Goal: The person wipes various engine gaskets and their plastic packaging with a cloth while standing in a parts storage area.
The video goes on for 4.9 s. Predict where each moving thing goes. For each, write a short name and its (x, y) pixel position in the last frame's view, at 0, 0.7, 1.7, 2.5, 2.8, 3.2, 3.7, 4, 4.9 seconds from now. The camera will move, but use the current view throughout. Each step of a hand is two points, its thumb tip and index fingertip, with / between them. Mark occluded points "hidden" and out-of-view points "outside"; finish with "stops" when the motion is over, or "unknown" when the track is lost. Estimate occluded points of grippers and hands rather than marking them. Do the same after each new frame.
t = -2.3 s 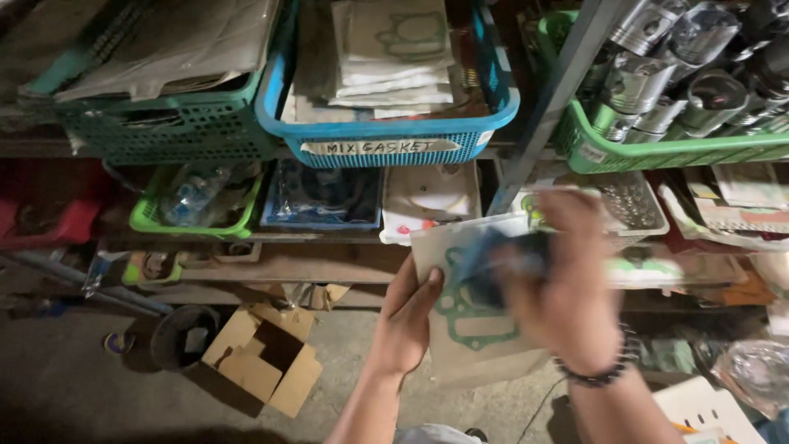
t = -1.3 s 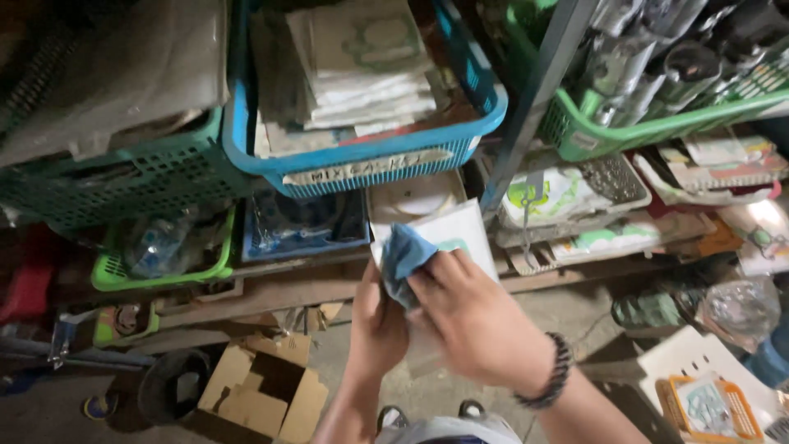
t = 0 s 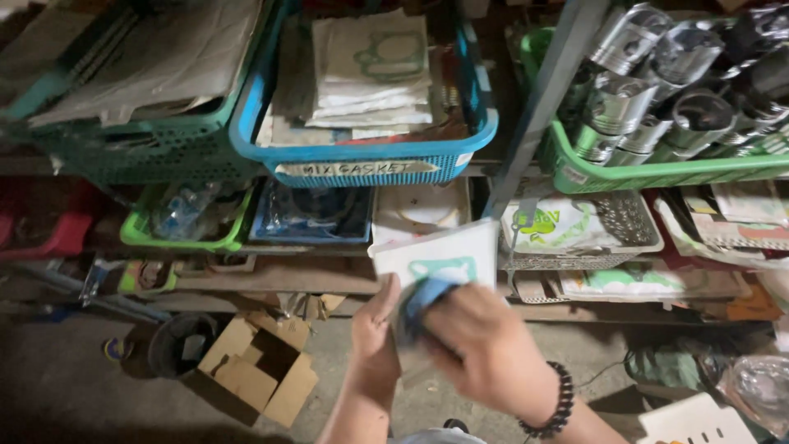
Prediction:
green gasket in plastic packet: (440, 294) (455, 295) (453, 287) (432, 273) (434, 279) (413, 282) (427, 292) (435, 314) (410, 299)
blue cloth: (422, 306) (413, 290) (410, 295) (407, 313) (421, 289) (399, 314) (414, 299) (439, 280) (402, 330)
left hand: (388, 280)/(416, 279) (396, 274)/(435, 272) (394, 276)/(429, 259) (391, 277)/(405, 253) (400, 283)/(414, 253) (374, 294)/(379, 253) (389, 295)/(397, 254) (402, 297)/(418, 270) (374, 301)/(402, 292)
right hand: (429, 338)/(426, 314) (430, 332)/(413, 297) (416, 335)/(403, 308) (426, 346)/(412, 332) (450, 328)/(423, 296) (421, 360)/(398, 324) (426, 343)/(414, 323) (446, 327)/(432, 295) (410, 359)/(397, 320)

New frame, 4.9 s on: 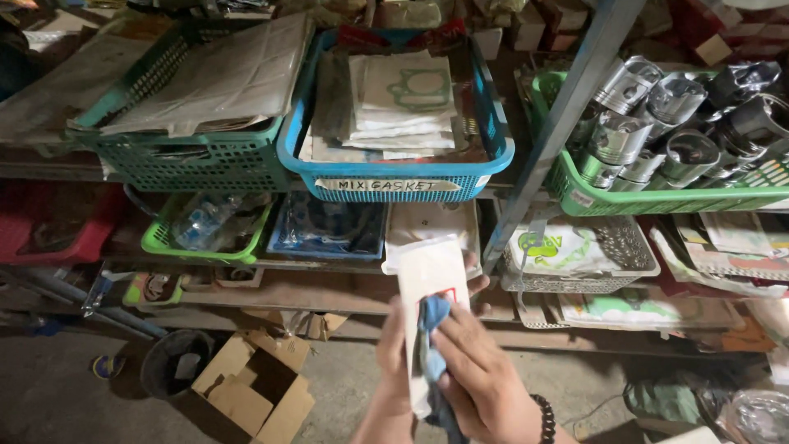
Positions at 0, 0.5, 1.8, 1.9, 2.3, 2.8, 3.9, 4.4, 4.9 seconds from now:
green gasket in plastic packet: (432, 314) (428, 329) (465, 335) (440, 333) (412, 329) (425, 313) (434, 318) (421, 324) (457, 301)
blue cloth: (433, 339) (416, 326) (415, 301) (402, 336) (406, 331) (418, 267) (412, 341) (461, 307) (513, 321)
left hand: (397, 316)/(423, 308) (370, 305)/(387, 315) (409, 317)/(441, 287) (395, 319)/(426, 288) (372, 323)/(390, 285) (384, 316)/(381, 276) (369, 295)/(414, 264) (361, 286)/(425, 240) (396, 278)/(428, 258)
right hand: (439, 367)/(430, 329) (427, 355)/(418, 319) (431, 375)/(415, 335) (432, 393)/(408, 362) (422, 382)/(398, 350) (430, 341)/(404, 293) (470, 376)/(422, 353) (478, 369)/(453, 328) (498, 339)/(510, 294)

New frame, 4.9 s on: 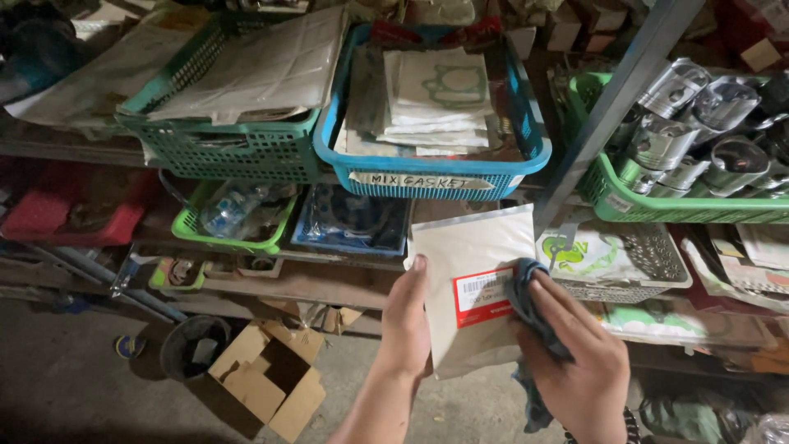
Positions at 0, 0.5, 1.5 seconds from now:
green gasket in plastic packet: (476, 292) (474, 268) (453, 218)
blue cloth: (533, 314) (525, 297) (511, 271)
left hand: (415, 265)/(447, 249) (448, 312)/(454, 267) (417, 256)/(408, 200)
right hand: (516, 332)/(530, 286) (516, 309)/(539, 273) (493, 281)/(513, 244)

